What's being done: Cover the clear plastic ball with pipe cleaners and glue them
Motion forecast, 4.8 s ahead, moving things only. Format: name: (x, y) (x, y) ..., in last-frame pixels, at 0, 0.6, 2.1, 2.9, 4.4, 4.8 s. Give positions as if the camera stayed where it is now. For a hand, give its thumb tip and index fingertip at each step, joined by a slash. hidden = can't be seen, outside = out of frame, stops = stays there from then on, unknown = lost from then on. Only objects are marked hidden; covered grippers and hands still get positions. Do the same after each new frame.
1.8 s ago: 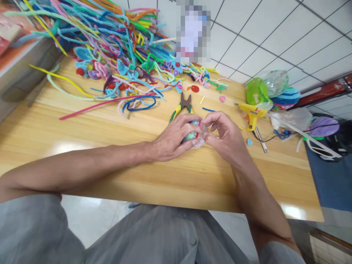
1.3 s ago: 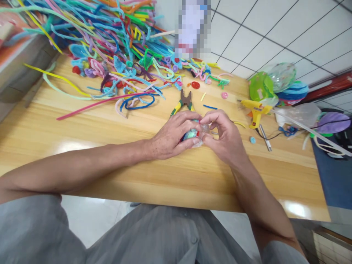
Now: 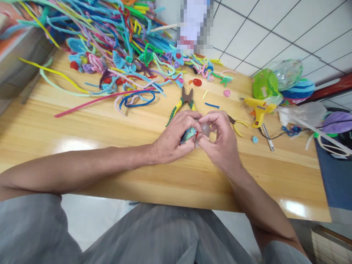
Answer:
left hand: (195, 137)/(200, 134) (195, 138)/(199, 135) (193, 140)/(199, 135) (193, 140)/(199, 133) (196, 135)/(202, 128) (196, 135)/(200, 127)
right hand: (200, 135)/(199, 125) (198, 137)/(199, 125) (199, 134)/(201, 120) (199, 134)/(201, 119) (231, 135)/(230, 132) (216, 134)/(208, 129)

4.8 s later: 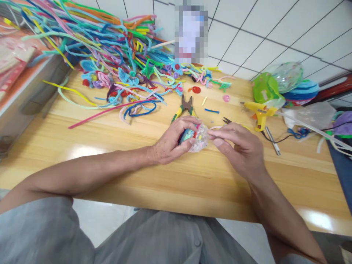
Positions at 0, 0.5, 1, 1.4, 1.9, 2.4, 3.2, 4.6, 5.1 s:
left hand: (194, 141)/(198, 133) (195, 142)/(198, 131) (194, 142)/(198, 132) (194, 142)/(198, 133) (195, 142)/(198, 133) (195, 142)/(199, 133) (196, 144)/(200, 131) (195, 142)/(200, 127) (193, 143)/(198, 125)
right hand: (213, 140)/(205, 136) (209, 140)/(198, 134) (207, 139)/(198, 136) (208, 139)/(199, 135) (206, 140)/(198, 135) (208, 138)/(198, 133) (207, 140)/(198, 136) unknown

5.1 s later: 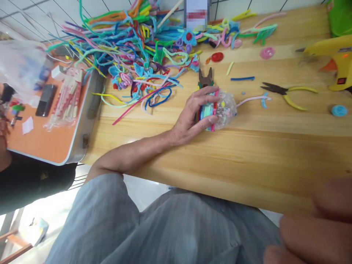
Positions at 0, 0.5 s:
left hand: (214, 122)/(219, 100) (221, 135)/(220, 103)

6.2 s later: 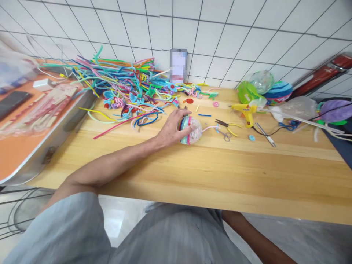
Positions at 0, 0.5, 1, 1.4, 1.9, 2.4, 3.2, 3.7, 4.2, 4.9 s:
left hand: (192, 126)/(190, 115) (192, 129)/(193, 120) (202, 76)/(197, 88) (196, 87)/(190, 87) (188, 90)/(188, 88) (187, 98)/(186, 95) (187, 99)/(186, 101) (187, 100)/(186, 104) (191, 90)/(190, 94) unknown

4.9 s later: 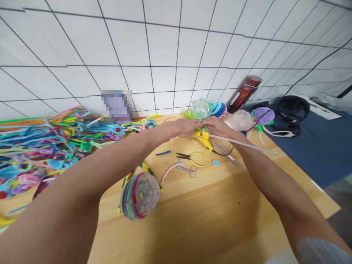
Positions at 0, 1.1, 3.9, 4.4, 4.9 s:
clear plastic ball with green pattern: (201, 109) (239, 115) (230, 123) stops
right hand: (205, 126)/(200, 127) (235, 128)/(236, 126) (208, 124)/(206, 124) (210, 121)/(209, 121) (210, 120)/(209, 120)

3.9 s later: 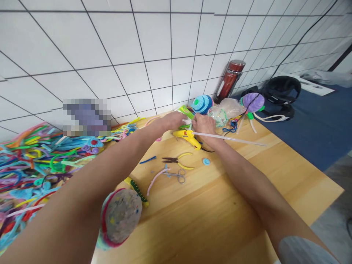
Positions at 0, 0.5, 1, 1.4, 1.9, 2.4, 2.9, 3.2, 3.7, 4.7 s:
white tissue: (187, 121) (187, 121) (187, 121) (187, 121) (186, 118) (188, 119) (189, 121) (188, 120) (189, 120) (189, 108)
left hand: (183, 123)/(186, 121) (181, 121)/(184, 121) (181, 120)/(182, 123) (180, 113)/(182, 114) (181, 116)/(184, 114) unknown

